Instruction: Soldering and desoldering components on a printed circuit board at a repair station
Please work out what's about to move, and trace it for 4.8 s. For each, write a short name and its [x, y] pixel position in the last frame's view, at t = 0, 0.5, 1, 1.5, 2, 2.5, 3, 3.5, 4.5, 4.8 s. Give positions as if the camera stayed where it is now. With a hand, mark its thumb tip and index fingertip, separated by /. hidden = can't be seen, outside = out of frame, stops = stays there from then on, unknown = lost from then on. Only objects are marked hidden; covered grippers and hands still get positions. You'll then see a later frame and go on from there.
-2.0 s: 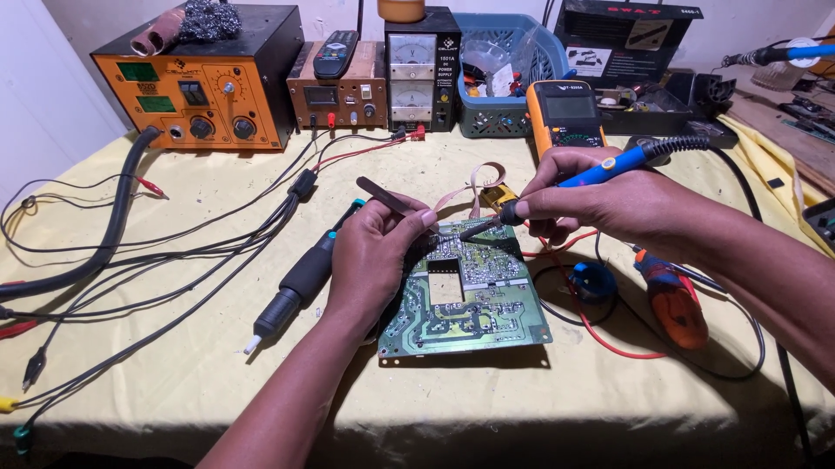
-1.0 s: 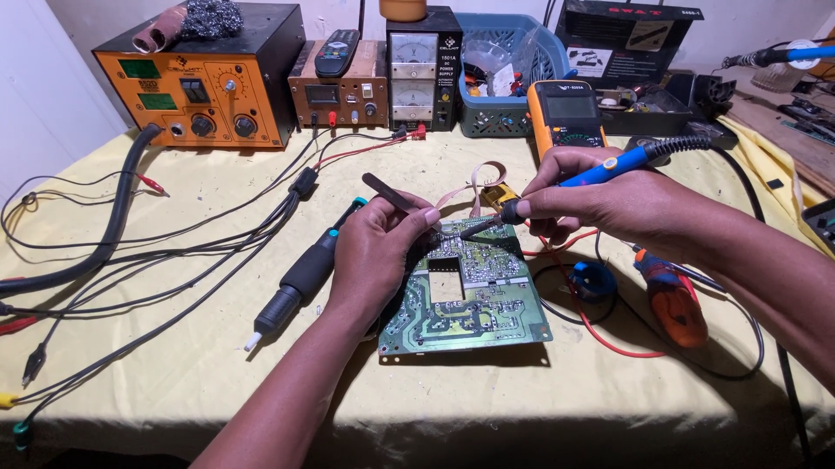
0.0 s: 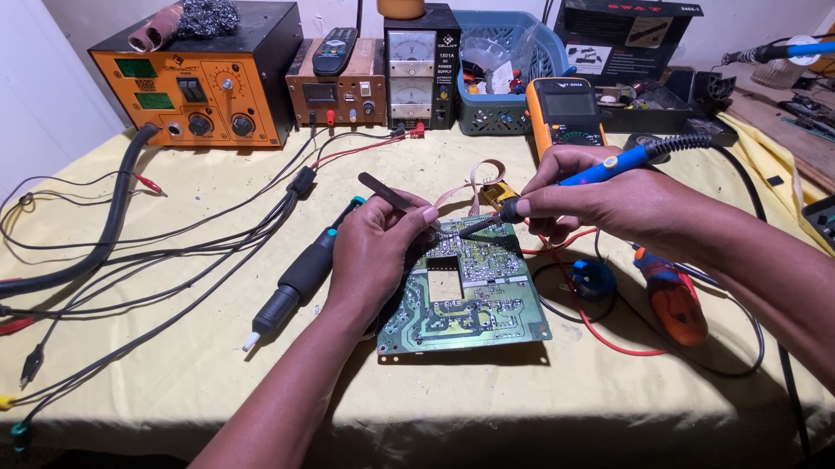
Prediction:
blue soldering iron: [588, 175] [590, 173] [591, 174] [592, 173] [590, 172] [626, 157] [698, 171] [706, 178] [702, 188] [692, 190]
metal tweezers: [399, 202] [398, 204] [401, 207] [406, 206] [427, 189] [428, 188] [429, 185] [429, 187] [429, 184] [397, 173]
left hand: [433, 210]/[432, 209] [432, 212]/[433, 212] [434, 215]/[434, 211] [437, 217]/[440, 216] [445, 214]/[450, 210] [453, 210]/[449, 209] [452, 209]/[450, 207] [452, 209]/[450, 209] [454, 210]/[451, 209] [434, 186]/[431, 186]
right hand: [515, 209]/[530, 207] [516, 207]/[529, 206] [518, 210]/[520, 202] [517, 211]/[520, 203] [515, 211]/[518, 204] [545, 177]/[564, 182] [615, 174]/[633, 173] [622, 177]/[638, 180] [621, 188]/[633, 186] [608, 188]/[618, 190]

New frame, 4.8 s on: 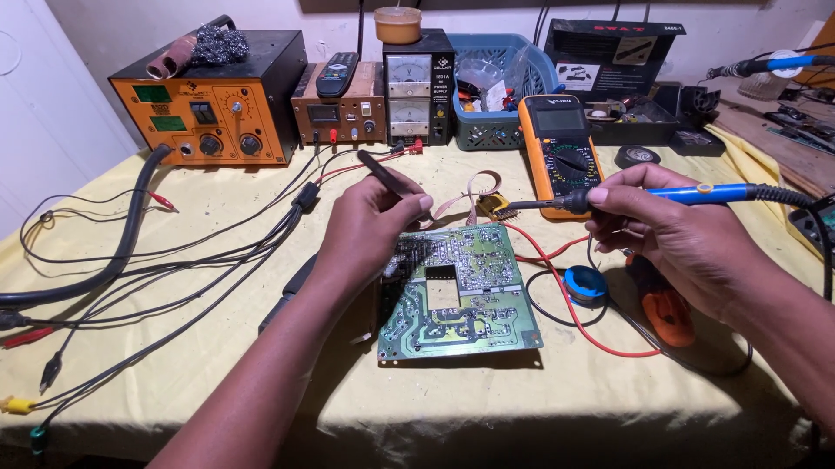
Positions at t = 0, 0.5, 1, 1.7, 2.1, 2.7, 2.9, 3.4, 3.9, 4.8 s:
blue soldering iron: [668, 197] [580, 214] [570, 215] [563, 207] [560, 197] [557, 194] stops
metal tweezers: [394, 186] [368, 214] [372, 220] [374, 221] [373, 221] [370, 220] [374, 216] [378, 215] [383, 216] [386, 218]
left hand: [428, 198]/[426, 198] [402, 217]/[391, 214] [404, 223]/[395, 222] [406, 223]/[397, 224] [406, 223]/[397, 225] [401, 222]/[395, 222] [407, 223]/[405, 222] [411, 221]/[407, 220] [415, 223]/[413, 222] [416, 224]/[414, 224]
right hand: [591, 197]/[601, 198] [509, 227]/[518, 227] [502, 227]/[516, 229] [492, 226]/[510, 229] [491, 219]/[515, 225] stops

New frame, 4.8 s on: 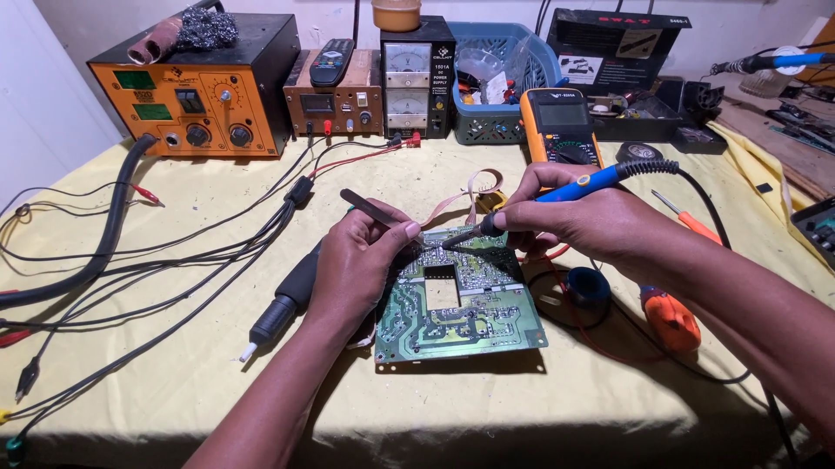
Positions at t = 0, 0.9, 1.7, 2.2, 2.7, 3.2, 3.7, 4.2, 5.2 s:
blue soldering iron: [566, 193] [568, 183] [732, 153] [741, 171] [698, 196] [667, 217] [646, 214] [627, 210] [598, 210]
metal tweezers: [384, 218] [432, 190] [440, 184] [372, 154] [316, 212] [330, 215] [344, 218] stops
left hand: [415, 225]/[413, 224] [441, 218]/[438, 212] [452, 216]/[444, 207] [405, 168]/[399, 170] [342, 197]/[362, 203] [360, 200]/[377, 211] [375, 204]/[388, 214] [381, 210]/[399, 217] [378, 212]/[390, 219]
right hand: [493, 220]/[518, 222] [497, 220]/[505, 215] [639, 158]/[662, 169] [651, 166]/[671, 176] [622, 183]/[632, 169] [590, 207]/[597, 193] [572, 205]/[574, 198] [549, 210]/[552, 193] [515, 218]/[534, 222]

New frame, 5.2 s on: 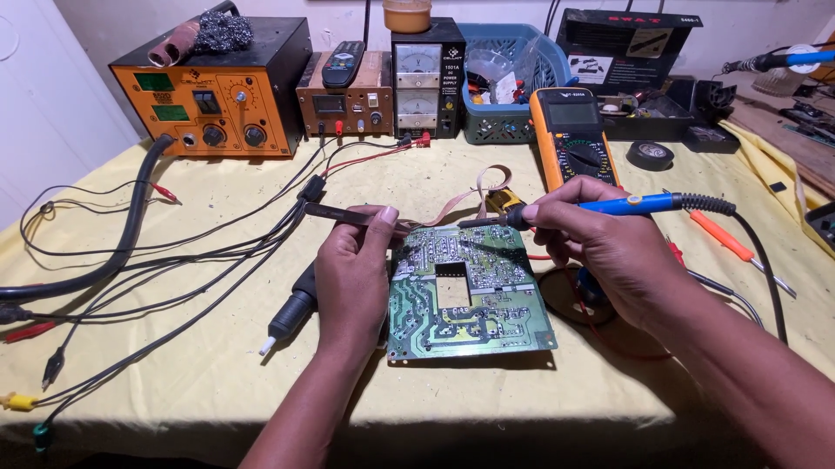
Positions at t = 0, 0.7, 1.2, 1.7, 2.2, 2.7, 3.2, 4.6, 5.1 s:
blue soldering iron: [607, 207] [589, 218] [594, 212] [617, 213] [617, 213] [608, 201] [586, 163] [579, 148] [573, 144]
metal tweezers: [359, 219] [386, 224] [392, 226] [402, 227] [414, 230] [416, 232] [410, 231] [390, 221] [405, 225]
left hand: [388, 210]/[400, 217] [413, 223]/[423, 244] [420, 224]/[431, 231] [428, 225]/[437, 231] [442, 232]/[450, 229] [445, 235]/[453, 230] [439, 234]/[447, 234] [419, 222]/[424, 221] [435, 228]/[440, 230]
right hand: [524, 216]/[542, 220] [509, 228]/[522, 229] [516, 219]/[530, 223] [537, 218]/[550, 223] [537, 218]/[548, 224] [526, 216]/[542, 223] [524, 207]/[533, 201] [520, 203]/[530, 197] [517, 202]/[527, 195]

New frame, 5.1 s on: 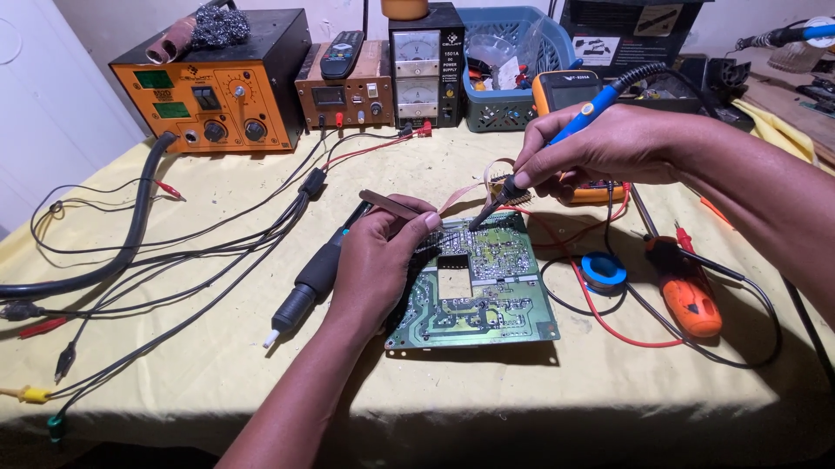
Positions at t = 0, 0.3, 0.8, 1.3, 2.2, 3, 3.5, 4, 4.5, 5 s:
metal tweezers: [403, 212] [409, 210] [413, 209] [416, 210] [417, 210] [423, 212] [425, 211] stops
left hand: [434, 215]/[439, 217] [444, 217]/[447, 222] [443, 214]/[448, 220] [445, 215]/[452, 221] [446, 216]/[453, 222] [450, 216]/[457, 226] [452, 217]/[456, 222] stops

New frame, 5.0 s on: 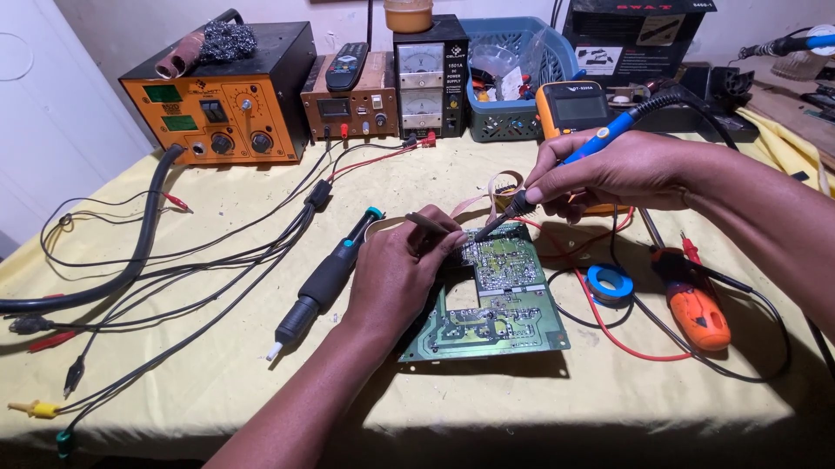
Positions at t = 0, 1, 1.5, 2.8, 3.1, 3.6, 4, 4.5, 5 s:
blue soldering iron: [587, 149] [583, 141] [661, 147] [663, 235] [676, 229] [622, 257] [619, 230] [611, 210] [673, 161]
metal tweezers: [437, 228] [411, 223] [357, 202] hidden [301, 263] stops
blue solder wire spool: [609, 285] [609, 285] [609, 285] [604, 250] [607, 236] [524, 269] [489, 255] hidden hidden
left hand: [464, 231]/[459, 237] [439, 222]/[447, 235] [384, 193]/[400, 197] [405, 216]/[412, 205] [539, 261]/[547, 253] [518, 254]/[534, 239] [486, 230]/[504, 229] [489, 230]/[494, 244] [415, 209]/[420, 237]
right hand: [532, 198]/[542, 194] [529, 196]/[533, 190] [594, 149]/[589, 120] [586, 269]/[611, 203] [583, 261]/[623, 185] [563, 266]/[563, 227] [541, 242]/[554, 204] [527, 225]/[541, 180] [598, 150]/[574, 131]

